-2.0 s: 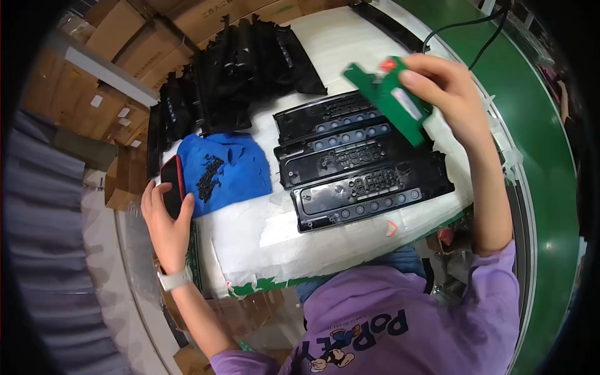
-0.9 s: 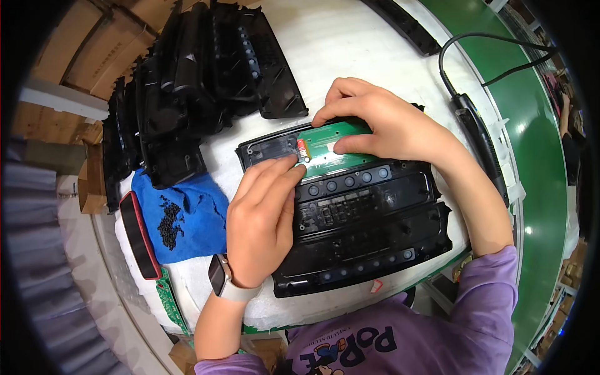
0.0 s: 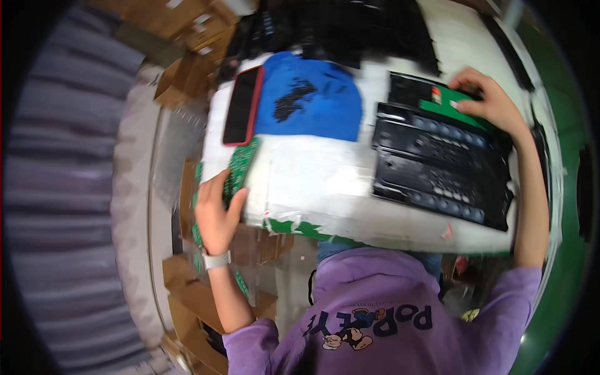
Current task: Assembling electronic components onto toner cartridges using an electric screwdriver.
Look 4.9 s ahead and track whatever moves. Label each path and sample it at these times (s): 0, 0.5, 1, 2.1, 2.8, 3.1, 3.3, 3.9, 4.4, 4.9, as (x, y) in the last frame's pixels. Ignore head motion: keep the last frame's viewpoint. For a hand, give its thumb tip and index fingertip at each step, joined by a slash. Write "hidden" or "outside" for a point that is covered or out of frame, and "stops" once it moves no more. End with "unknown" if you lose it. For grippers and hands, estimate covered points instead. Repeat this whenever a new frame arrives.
green circuit board: hidden (202, 172) (451, 131) (440, 145) (451, 134) stops
green circuit board: (240, 169) (309, 140) (422, 104) (396, 92) (430, 94) (476, 158) (459, 191) (453, 196) (451, 194) (455, 189)
left hand: (242, 191)/(227, 172) (201, 196)/(202, 185) (413, 90)/(424, 109) (382, 95)/(388, 97) (417, 122)/(417, 92) (434, 220)/(435, 74) (403, 215)/(462, 149) (416, 207)/(455, 163) (417, 196)/(439, 154) (298, 98)/(290, 94)
right hand: (461, 109)/(456, 89) (462, 95)/(458, 68) (485, 171)/(482, 137) (457, 162)/(464, 154) (458, 137)/(456, 109) (501, 163)/(494, 139) (477, 184)/(467, 172) (478, 203)/(472, 190) (478, 209)/(472, 199) (480, 200)/(475, 192)

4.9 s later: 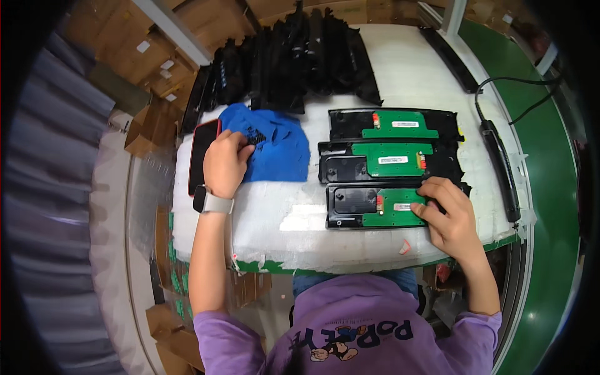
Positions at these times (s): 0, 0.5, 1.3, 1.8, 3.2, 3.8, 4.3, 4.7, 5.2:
black electric screwdriver: (501, 169) (501, 169) (501, 160) (530, 115) (432, 37) (401, 33) (386, 34) (448, 51) (441, 58)
pinch of small black screws: (251, 140) (243, 124) (247, 171) (345, 148) (340, 133) (341, 121) (343, 120) (353, 134) (358, 145)
left hand: (250, 148)/(243, 145) (243, 123)/(243, 126) (238, 170)/(247, 171) (338, 141)/(348, 150) (340, 126)/(343, 130) (340, 117)/(346, 123) (347, 118)/(350, 122) (350, 130)/(357, 134) (357, 148)/(358, 142)
right hand: (431, 210)/(423, 204) (493, 187)/(489, 169) (494, 147)/(503, 141) (559, 85)/(520, 53) (410, 10)/(394, 17) (368, 29)/(378, 46) (351, 51)/(363, 58) (476, 7)/outside (456, 14)/(429, 8)

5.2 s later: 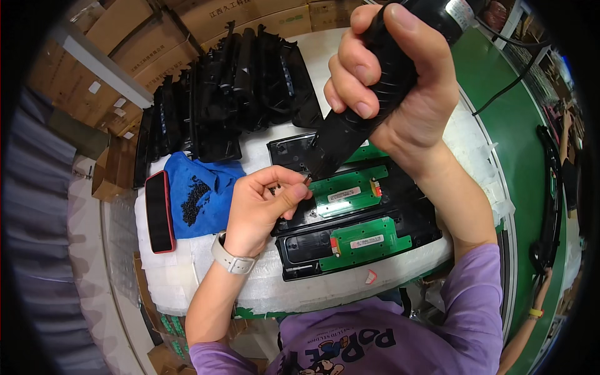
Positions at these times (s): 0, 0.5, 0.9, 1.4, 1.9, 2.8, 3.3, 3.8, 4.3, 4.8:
black electric screwdriver: (389, 80) (385, 68) (375, 51) (359, 43) (418, 79) (400, 85) (373, 65) (352, 68) (399, 64) (413, 94)
pinch of small black screws: (306, 183) (290, 168) (270, 161) (278, 155) (299, 175) (310, 187) (262, 165) (287, 169) (291, 172) (305, 183)
left hand: (304, 187)/(305, 179) (287, 167)/(295, 164) (267, 159)/(274, 154) (278, 155)/(280, 149) (296, 177)/(300, 172) (304, 184)/(309, 183) (258, 160)/(270, 154) (278, 165)/(295, 179) (287, 169)/(292, 164) (301, 185)/(306, 177)
right hand: (409, 12)/(369, 11) (377, 8)/(357, 27) (338, 42)/(344, 59) (318, 54)/(337, 68) (445, 10)/(404, 11) (428, 19)/(386, 14) (327, 82)/(328, 82) (303, 93)/(325, 107) (351, 73)/(338, 77) (465, 40)/(391, 21)

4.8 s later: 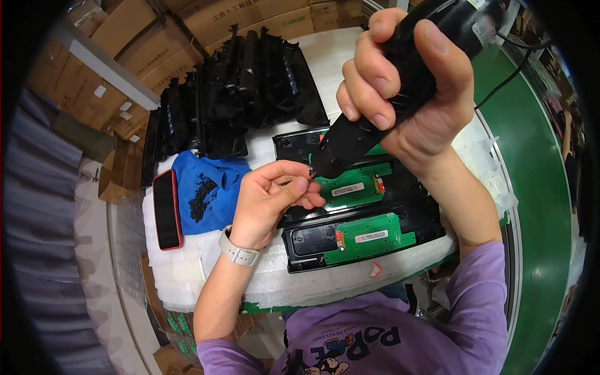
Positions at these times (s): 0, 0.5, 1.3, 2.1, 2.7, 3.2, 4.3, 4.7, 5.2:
black electric screwdriver: (401, 82) (404, 68) (357, 92) (413, 86) (382, 82) (345, 80) (314, 88) (412, 87) (406, 96)
pinch of small black screws: (308, 177) (280, 159) (270, 151) (313, 181) (283, 158) (281, 162) (315, 179) (310, 177) (311, 183)
left hand: (304, 178)/(310, 171) (285, 160)/(298, 157) (264, 147)/(279, 153) (307, 182)/(312, 174) (288, 161)/(295, 157) (278, 159)/(284, 154) (314, 178)/(314, 182) (305, 175)/(310, 179) (302, 178)/(312, 195)
right hand: (448, 30)/(377, 18) (401, 33)/(360, 41) (310, 150)/(313, 125) (450, 38)/(389, 33) (349, 60)/(350, 87) (301, 103)/(314, 113) (283, 149)/(301, 129) (377, 5)/(345, 20) (457, 42)/(405, 25)

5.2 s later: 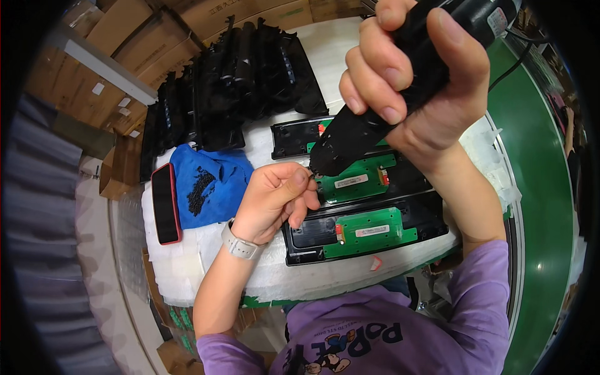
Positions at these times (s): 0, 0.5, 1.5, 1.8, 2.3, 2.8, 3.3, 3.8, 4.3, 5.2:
black electric screwdriver: (408, 80) (388, 85) (371, 96) (392, 90) (395, 95) (384, 92) (365, 85) (350, 87) (427, 80) (397, 71)
pinch of small black screws: (310, 173) (305, 165) (314, 178) (292, 166) (309, 174) (276, 153) (280, 159) (272, 150) (306, 167) hidden
left hand: (300, 168)/(311, 186) (299, 162)/(312, 177) (308, 176)/(319, 174) (284, 158)/(311, 166) (301, 175)/(317, 176) (277, 149)/(309, 160) (279, 157)/(290, 148) (271, 150)/(284, 157) (301, 166)/(307, 172) (305, 164)/(307, 151)
right hand: (461, 24)/(404, 4) (426, 6)/(374, 4) (423, 42)/(403, 72) (455, 4)/outside (468, 14)/(387, 2) (403, 6)/(359, 24) (321, 89)/(317, 90) (296, 156)/(306, 130) (504, 34)/(424, 4) (404, 13)/(382, 45)

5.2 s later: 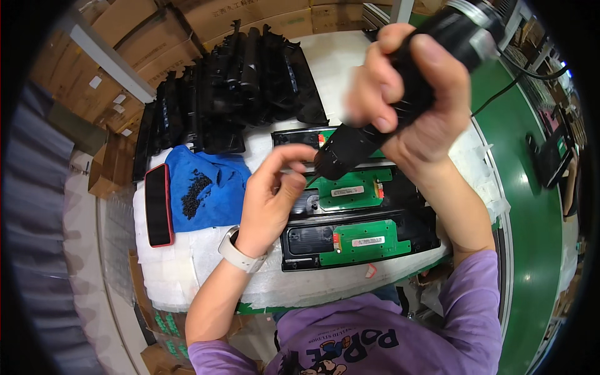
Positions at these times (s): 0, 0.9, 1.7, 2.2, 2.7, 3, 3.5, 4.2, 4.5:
black electric screwdriver: (411, 89) (319, 86) (395, 112) (414, 133) (448, 104) (441, 84) (478, 79) (440, 86) (439, 87)
left hand: (309, 171)/(309, 159) (301, 172)/(298, 154) (201, 214)/(203, 207) (219, 227)/(212, 229) (199, 198)/(193, 191) (185, 177)/(184, 177) (304, 139)/(319, 144) (314, 168)/(321, 165) (317, 167)/(325, 165)
right hand: (423, 37)/(399, 63) (270, 138)/(272, 115) (458, 109)/(392, 63) (406, 184)/(363, 103) (405, 152)/(374, 96) (407, 133)/(368, 87) (488, 65)/(425, 33) (515, 29)/outside (506, 33)/(439, 14)

